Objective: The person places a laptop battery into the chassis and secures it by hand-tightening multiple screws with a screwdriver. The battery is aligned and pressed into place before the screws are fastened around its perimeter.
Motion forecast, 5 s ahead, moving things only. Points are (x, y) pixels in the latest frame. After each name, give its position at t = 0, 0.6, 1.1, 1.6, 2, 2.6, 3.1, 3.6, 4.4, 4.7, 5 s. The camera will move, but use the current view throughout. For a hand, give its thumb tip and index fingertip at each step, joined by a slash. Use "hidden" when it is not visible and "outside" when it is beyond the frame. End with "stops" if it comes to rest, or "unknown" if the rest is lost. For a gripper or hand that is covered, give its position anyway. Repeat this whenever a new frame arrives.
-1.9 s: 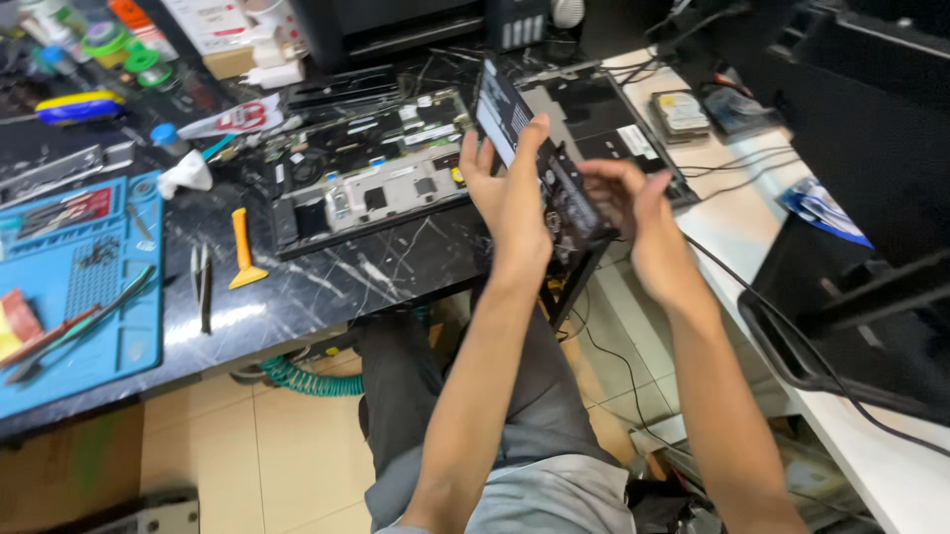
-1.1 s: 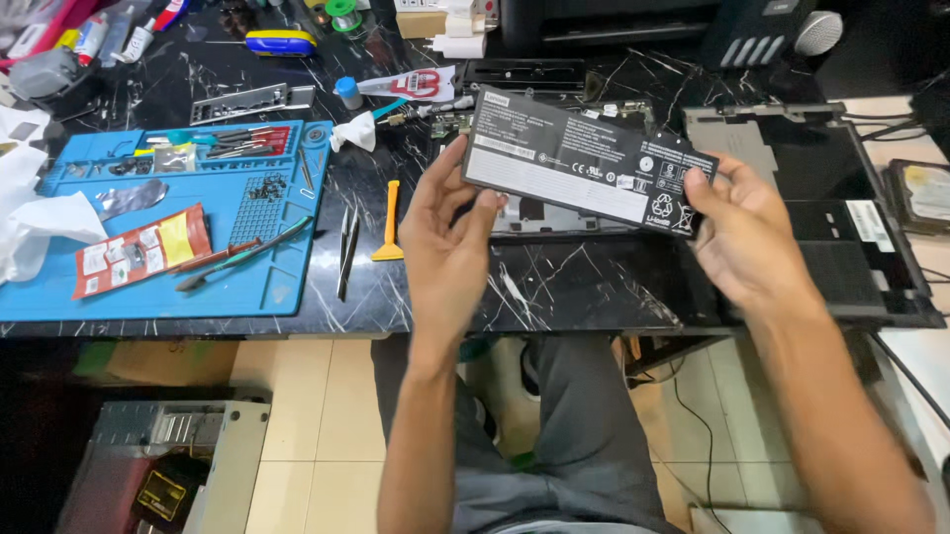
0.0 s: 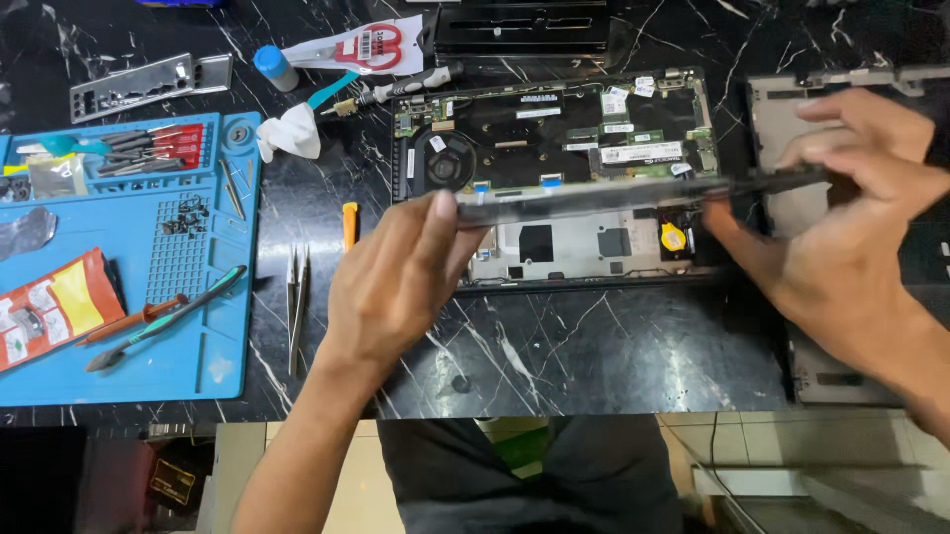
black Lenovo laptop battery: (631, 196) (650, 212) (587, 233) (558, 238) (558, 235) (553, 234) (551, 233) (556, 237) (553, 242) (556, 236) (553, 232)
left hand: (479, 220)/(439, 206) (495, 268)/(451, 214) (478, 304)/(436, 192) (452, 293)/(405, 170) (453, 294)/(400, 180) (447, 290)/(390, 180) (467, 283)/(442, 202) (563, 286)/(565, 214) (565, 283)/(543, 220) (526, 281)/(510, 181) (524, 277)/(512, 181)
right hand: (708, 188)/(825, 158) (737, 216)/(850, 109) (698, 286)/(709, 160) (669, 292)/(667, 177) (667, 288)/(664, 173) (661, 290)/(657, 175) (655, 295)/(652, 180) (661, 301)/(649, 182) (663, 310)/(653, 188) (666, 307)/(659, 179) (683, 250)/(666, 165)

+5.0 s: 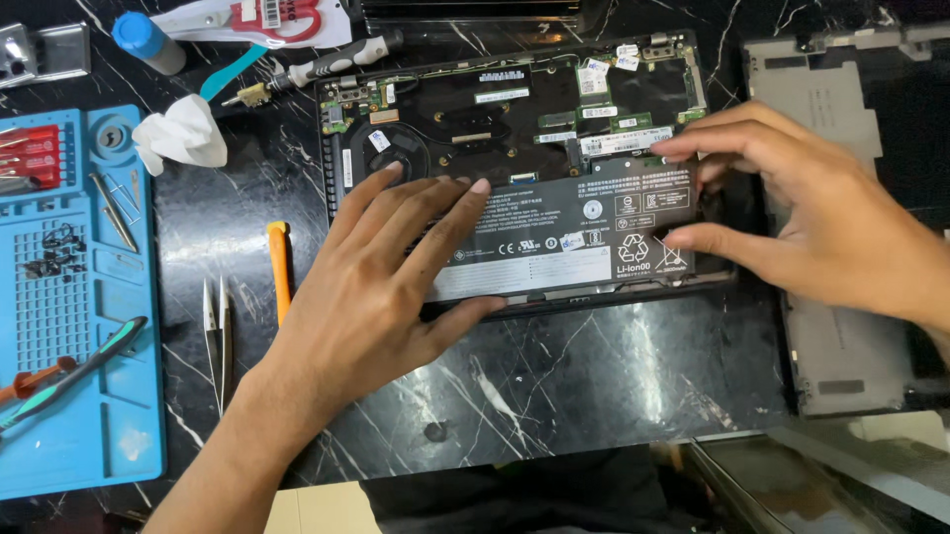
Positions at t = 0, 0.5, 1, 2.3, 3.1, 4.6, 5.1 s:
left hand: (504, 301)/(482, 187) (516, 295)/(486, 192) (509, 307)/(491, 199) (433, 327)/(414, 226) (435, 328)/(415, 228) (561, 292)/(561, 222) (557, 281)/(578, 209)
right hand: (683, 250)/(662, 150) (688, 240)/(665, 156) (684, 244)/(658, 166) (674, 331)/(648, 189) (672, 318)/(646, 198) (643, 316)/(619, 206) (637, 316)/(616, 210)

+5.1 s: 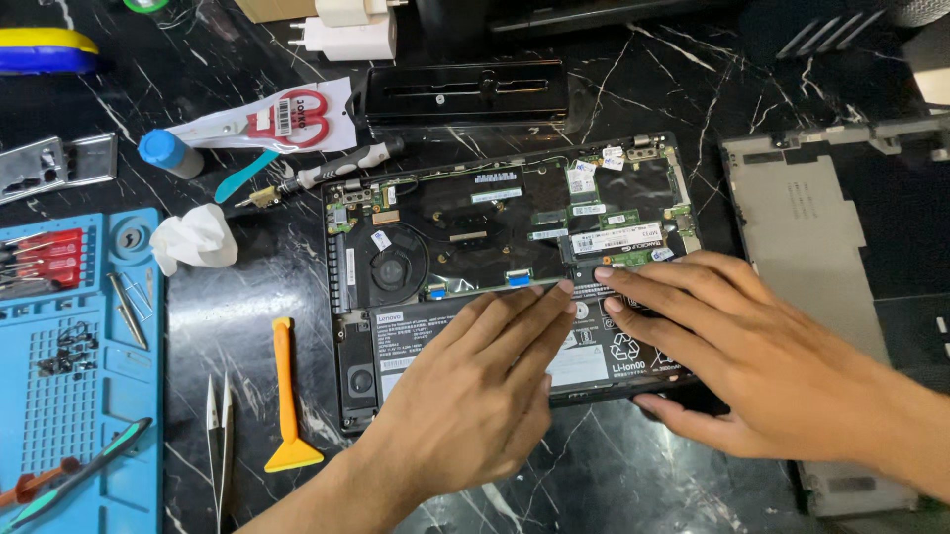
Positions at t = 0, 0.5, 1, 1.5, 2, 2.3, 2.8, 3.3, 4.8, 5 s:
black Lenovo laptop battery: (531, 343) (529, 346) (529, 346) (531, 344) (526, 345) (528, 342) (517, 339) (515, 333) (525, 316) (525, 316)
left hand: (551, 384)/(569, 314) (583, 387)/(576, 309) (588, 385)/(576, 310) (588, 391)/(580, 316) (593, 393)/(581, 328) (603, 418)/(575, 333) (617, 410)/(627, 340) (616, 409)/(630, 347) outside (248, 492)/(243, 440)
right hand: (634, 411)/(607, 309) (652, 400)/(621, 307) (647, 401)/(610, 303) (645, 400)/(613, 298) (668, 399)/(630, 301) (674, 420)/(630, 306) (709, 449)/(651, 342) (674, 398)/(654, 342) (336, 437)/(309, 373) (316, 187)/(312, 151)

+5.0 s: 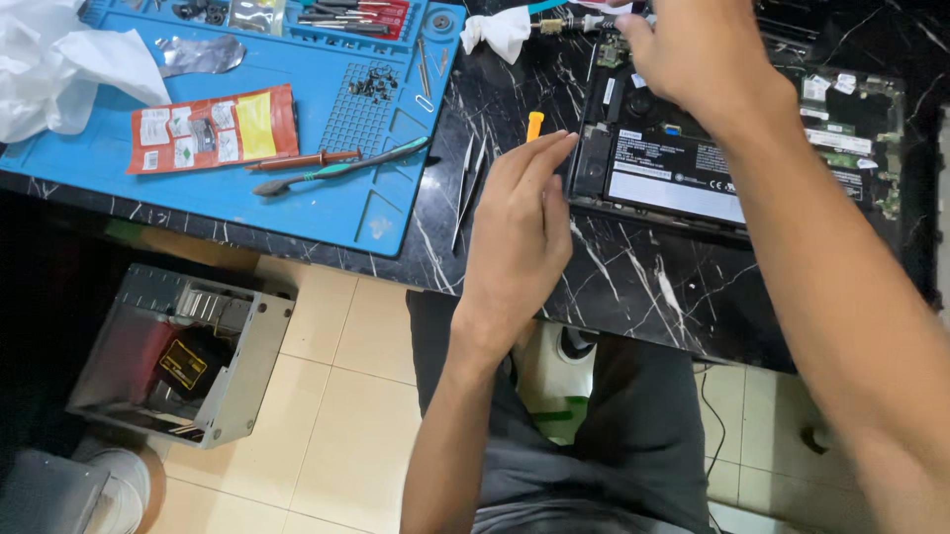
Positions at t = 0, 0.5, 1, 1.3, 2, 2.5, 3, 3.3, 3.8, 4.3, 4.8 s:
gray and black screwdriver: (594, 24) (584, 3) (736, 170) (812, 236) (853, 242) (855, 234) (833, 234) (807, 229) (760, 241) (728, 232) (719, 242)
left hand: (549, 181)/(572, 136) (591, 133)/(594, 91) (657, 137)/(674, 90) (702, 196)/(731, 189) (731, 224)/(751, 226) (694, 202)/(703, 197) (691, 207)/(701, 203) (672, 203)/(681, 201) (643, 212)/(655, 206) (596, 213)/(605, 205) (591, 215)/(593, 207)
right hand: (625, 20)/outside (581, 5)/(591, 0) (731, 155)/(698, 165) (799, 278)/(796, 227) (828, 249)/(880, 244) (874, 245)/(900, 243) (849, 238)/(887, 246) (834, 235)/(859, 238) (771, 251)/(797, 258) (750, 240)/(777, 241) (744, 244)/(784, 260)

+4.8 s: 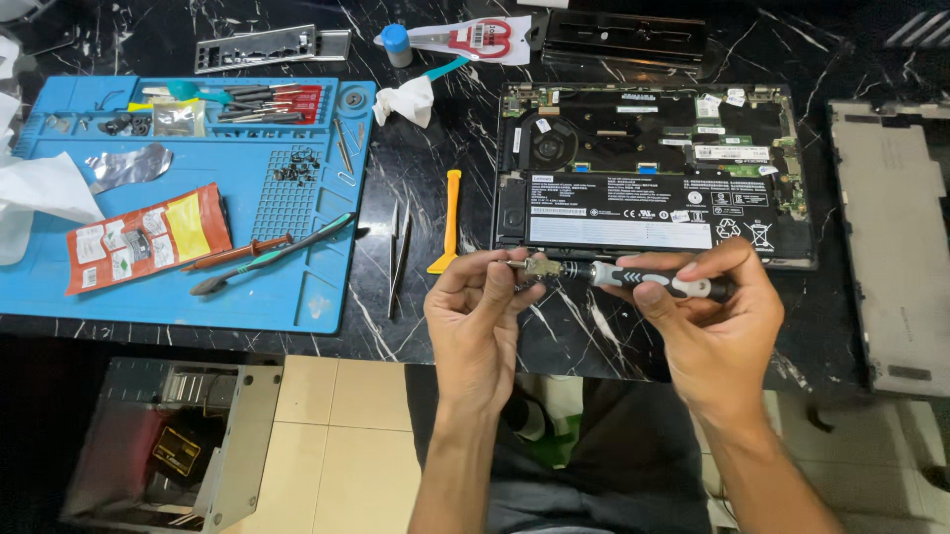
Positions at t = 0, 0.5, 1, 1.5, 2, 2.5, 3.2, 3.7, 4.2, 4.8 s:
gray and black screwdriver: (623, 277) (631, 285) (664, 291) (801, 228) (825, 219) (821, 216) (639, 104) (597, 96) (584, 101) (566, 100)
left hand: (503, 269)/(506, 258) (506, 269)/(515, 260) (563, 253)/(572, 236) (582, 234)/(535, 183) (605, 246)/(586, 200) (601, 253)/(614, 216) (607, 254)/(567, 202) stops
right hand: (643, 279)/(685, 286) (644, 288)/(691, 295) (665, 303)/(650, 278) (807, 245)/(803, 227) (830, 236)/(829, 221) (825, 240)/(834, 233) (617, 105)/(681, 73) (585, 94)/(613, 35) (569, 103)/(590, 43) (548, 112)/(562, 37)

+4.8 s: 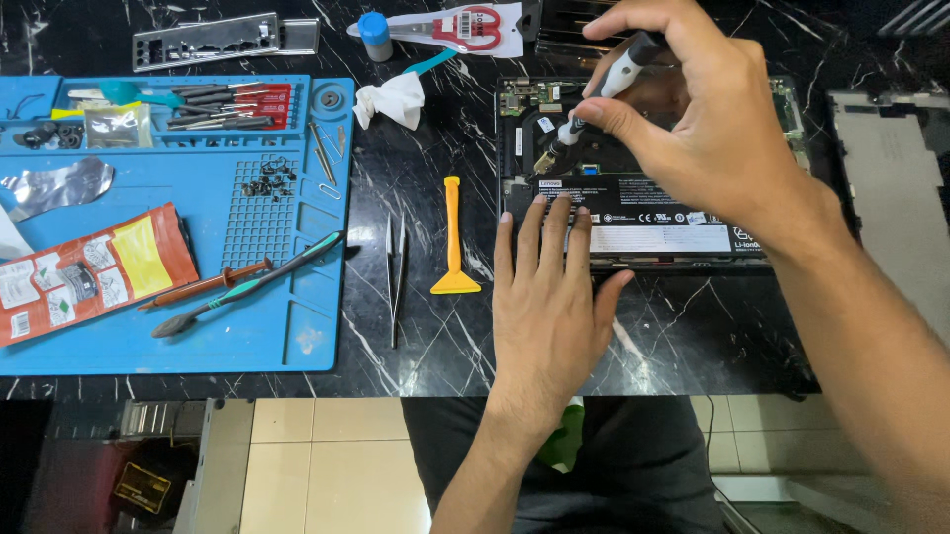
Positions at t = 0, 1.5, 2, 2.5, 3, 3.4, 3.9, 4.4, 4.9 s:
gray and black screwdriver: (597, 101) (535, 107) (543, 90) (544, 93) (537, 100) (559, 95) (797, 232) (909, 281) (916, 291)
left hand: (632, 267)/(584, 213) (632, 269)/(585, 227) (628, 271)/(582, 225) (630, 272)/(584, 225) (632, 272)/(586, 231) (631, 269)/(586, 225) (597, 266)/(600, 269) (763, 297)/(765, 274) (786, 293)/(791, 279)
right hand: (574, 114)/(595, 29) (520, 126)/(508, 81) (490, 122)/(529, 8) (513, 114)/(526, 71) (518, 143)/(513, 72) (534, 122)/(539, 82) (807, 223)/(888, 221) (896, 289)/outside (893, 306)/outside

